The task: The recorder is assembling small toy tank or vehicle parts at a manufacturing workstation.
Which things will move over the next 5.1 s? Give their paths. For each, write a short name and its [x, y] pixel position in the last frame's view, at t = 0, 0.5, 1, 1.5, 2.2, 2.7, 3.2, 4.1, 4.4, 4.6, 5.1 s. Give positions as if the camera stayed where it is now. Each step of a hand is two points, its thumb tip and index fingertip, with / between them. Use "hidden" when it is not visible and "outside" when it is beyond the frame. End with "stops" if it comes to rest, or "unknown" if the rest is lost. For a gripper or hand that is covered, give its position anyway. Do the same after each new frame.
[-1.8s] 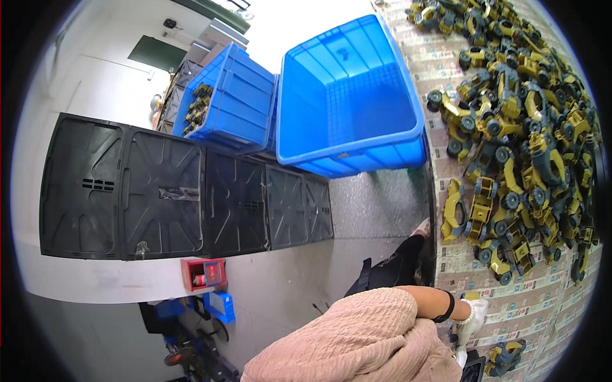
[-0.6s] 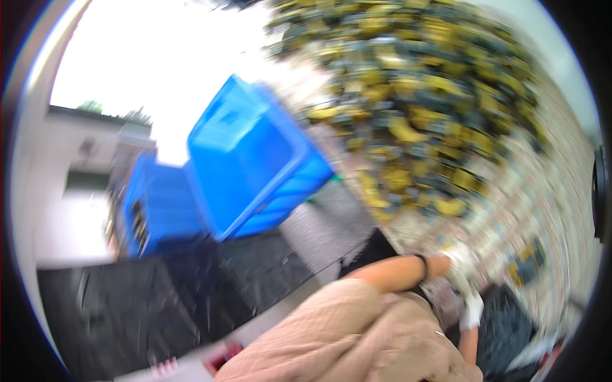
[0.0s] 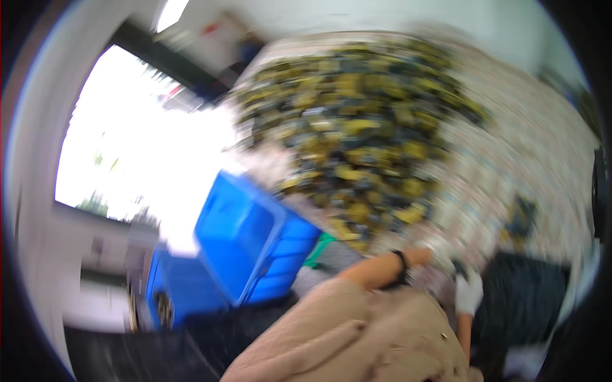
yellow and grey toy car: [453, 262] [466, 264] [477, 265] [476, 262] [463, 258] [467, 234] [494, 217] [503, 213] stops
yellow and grey toy car: [478, 110] [478, 110] [478, 110] [478, 110] [478, 110] [478, 110] [478, 110] [478, 110] [473, 116] [484, 135] [450, 258]
left hand: [454, 266]/[460, 258] [457, 261]/[456, 251] [468, 278]/[468, 269] [465, 274]/[464, 264] [451, 272]/[455, 260] [462, 232]/[467, 232] [487, 205]/[498, 200] [466, 139]/[468, 124] [469, 131]/[466, 123] [478, 143]/[475, 134] [439, 267]/[442, 259]
right hand: [461, 277]/[467, 268] [473, 267]/[475, 255] [493, 273]/[492, 267] [492, 270]/[491, 262] [466, 279]/[469, 271] [469, 278]/[471, 274] [477, 288]/[477, 286] [469, 296]/[468, 295] [475, 295]/[473, 294] [493, 291]/[492, 290] [509, 292]/[511, 284]

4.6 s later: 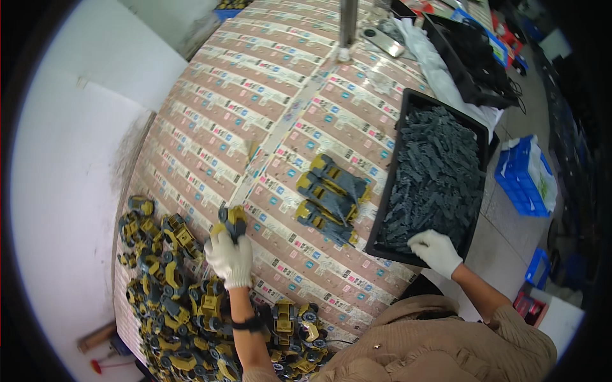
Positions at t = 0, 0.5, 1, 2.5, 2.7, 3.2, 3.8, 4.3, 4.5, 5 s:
yellow and grey toy car: [229, 227] [365, 309] [370, 300] [370, 302] [371, 303] [368, 303] [367, 303] [364, 301] [359, 300] [324, 238]
small grey plastic part: hidden hidden [426, 220] [388, 288] hidden hidden hidden hidden hidden hidden
left hand: [239, 239]/[229, 237] [371, 314]/[364, 307] [372, 306]/[366, 290] [382, 305]/[368, 295] [381, 304]/[367, 295] [379, 302]/[366, 296] [377, 302]/[364, 296] [376, 302]/[362, 298] [364, 309]/[344, 299] [301, 328]/[285, 322]
right hand: [414, 247]/[411, 243] [421, 221]/[413, 217] [428, 220]/[422, 213] [384, 280]/[384, 282] [384, 288]/[384, 285] [380, 292]/[387, 291] [377, 295]/[386, 294] [372, 294]/[376, 292] [369, 283]/[371, 285] [343, 252]/[343, 254]

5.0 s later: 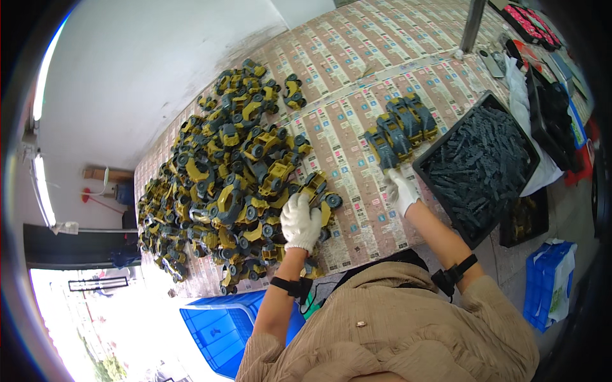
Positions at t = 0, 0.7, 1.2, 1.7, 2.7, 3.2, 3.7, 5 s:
yellow and grey toy car: [307, 193] [322, 188] [364, 218] [353, 206] [366, 227] [368, 225] [369, 221] [374, 150]
small grey plastic part: hidden hidden [426, 177] [385, 216] [380, 225] hidden hidden hidden
left hand: [314, 210]/[306, 196] [319, 202]/[316, 188] [350, 224]/[347, 211] [364, 212]/[350, 192] [375, 232]/[370, 217] [378, 232]/[363, 227] [380, 231]/[359, 227] [347, 224]/[323, 196]
right hand: [388, 171]/[387, 174] [448, 166]/[448, 164] [426, 180]/[428, 183] [389, 222]/[389, 219] [384, 228]/[386, 228] [374, 231]/[381, 231] [374, 229]/[380, 235] [378, 161]/[377, 158]

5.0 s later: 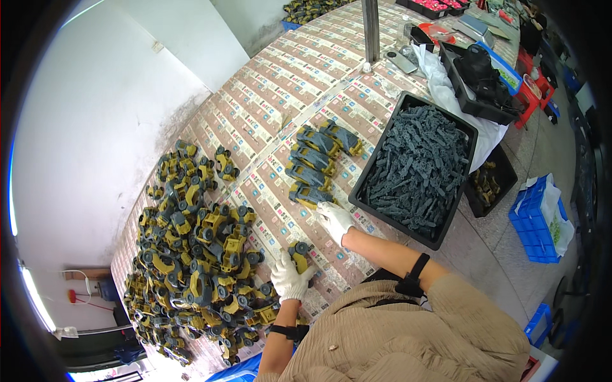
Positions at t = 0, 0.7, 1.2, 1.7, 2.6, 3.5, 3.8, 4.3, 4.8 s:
yellow and grey toy car: [312, 196] [328, 175] stops
yellow and grey toy car: [298, 260] [311, 257] [317, 256] [318, 261] [330, 261] [321, 260] [325, 258] [323, 251] [320, 195]
small grey plastic part: hidden hidden [405, 152] [338, 258] [346, 259] hidden hidden hidden hidden
left hand: [314, 269]/[282, 252] [319, 270]/[307, 251] [321, 268]/[307, 255] [327, 270]/[308, 258] [334, 262]/[333, 247] [332, 267]/[327, 261] [333, 262]/[335, 257] [330, 261]/[315, 249] [284, 312]/[276, 307]
right hand: [321, 203]/[319, 200] [364, 193]/[359, 190] [405, 164]/[407, 166] [340, 266]/[339, 262] [346, 261]/[352, 257] [327, 259]/[334, 261] [331, 265]/[337, 264] [343, 250]/[344, 252] [344, 186]/[340, 195]

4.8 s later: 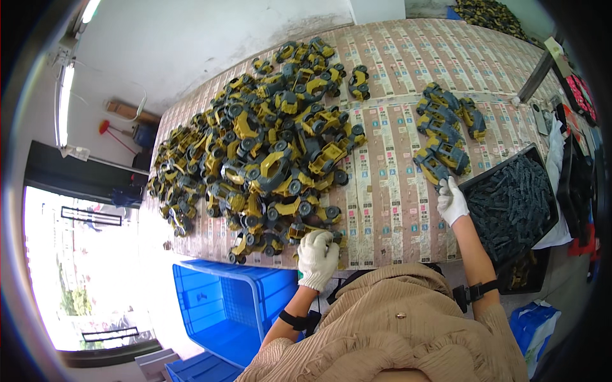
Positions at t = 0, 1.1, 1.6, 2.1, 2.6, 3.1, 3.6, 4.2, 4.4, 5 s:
yellow and grey toy car: [318, 237] [370, 213] [384, 214] [388, 216] [391, 222] [392, 207] [393, 238] stops
small grey plastic part: hidden hidden hidden [493, 199] [446, 231] [423, 247] [412, 243] hidden hidden hidden
left hand: [334, 246]/[330, 236] [374, 227]/[372, 210] [387, 216]/[376, 209] [394, 207]/[401, 202] [395, 216]/[391, 211] [394, 229]/[391, 222] [385, 243]/[395, 229] [395, 249]/[397, 230] [397, 249]/[398, 229] [398, 249]/[395, 234]
right hand: [452, 176]/[444, 181] [490, 221]/[491, 216] [498, 207]/[497, 209] [494, 205]/[494, 202] [449, 230]/[451, 223] [426, 238]/[424, 237] [412, 237]/[411, 237] [404, 236]/[403, 239] stops

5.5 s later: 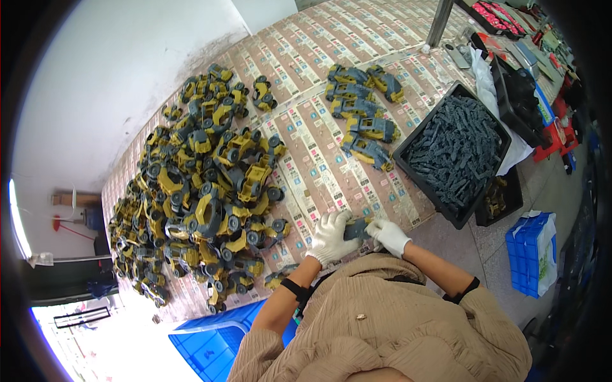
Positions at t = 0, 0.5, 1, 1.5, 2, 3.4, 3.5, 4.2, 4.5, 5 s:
yellow and grey toy car: [350, 229] [353, 233] [348, 231] [345, 231] [348, 226] [357, 176] stops
yellow and grey toy car: [281, 277] [281, 277] [281, 277] [281, 277] [281, 277] [304, 246] [313, 227] [323, 232] [329, 225] [333, 232]
small grey plastic part: hidden hidden hidden hidden hidden hidden hidden [416, 155] [407, 180] [357, 214]
left hand: [359, 239]/[351, 221] [356, 241]/[355, 226] [352, 239]/[348, 220] [353, 234]/[341, 232] [358, 231]/[344, 231] [314, 259]/[295, 240] [318, 243]/[303, 224] [330, 242]/[319, 226] [333, 235]/[323, 220] [335, 242]/[328, 226]
right hand: [365, 227]/[365, 232] [365, 239]/[367, 240] [362, 228]/[362, 228] [356, 234]/[364, 236] [354, 230]/[359, 234] [432, 177]/[432, 177] [434, 169]/[433, 169] [418, 158]/[421, 157] [399, 187]/[401, 185] [347, 221]/[348, 223]

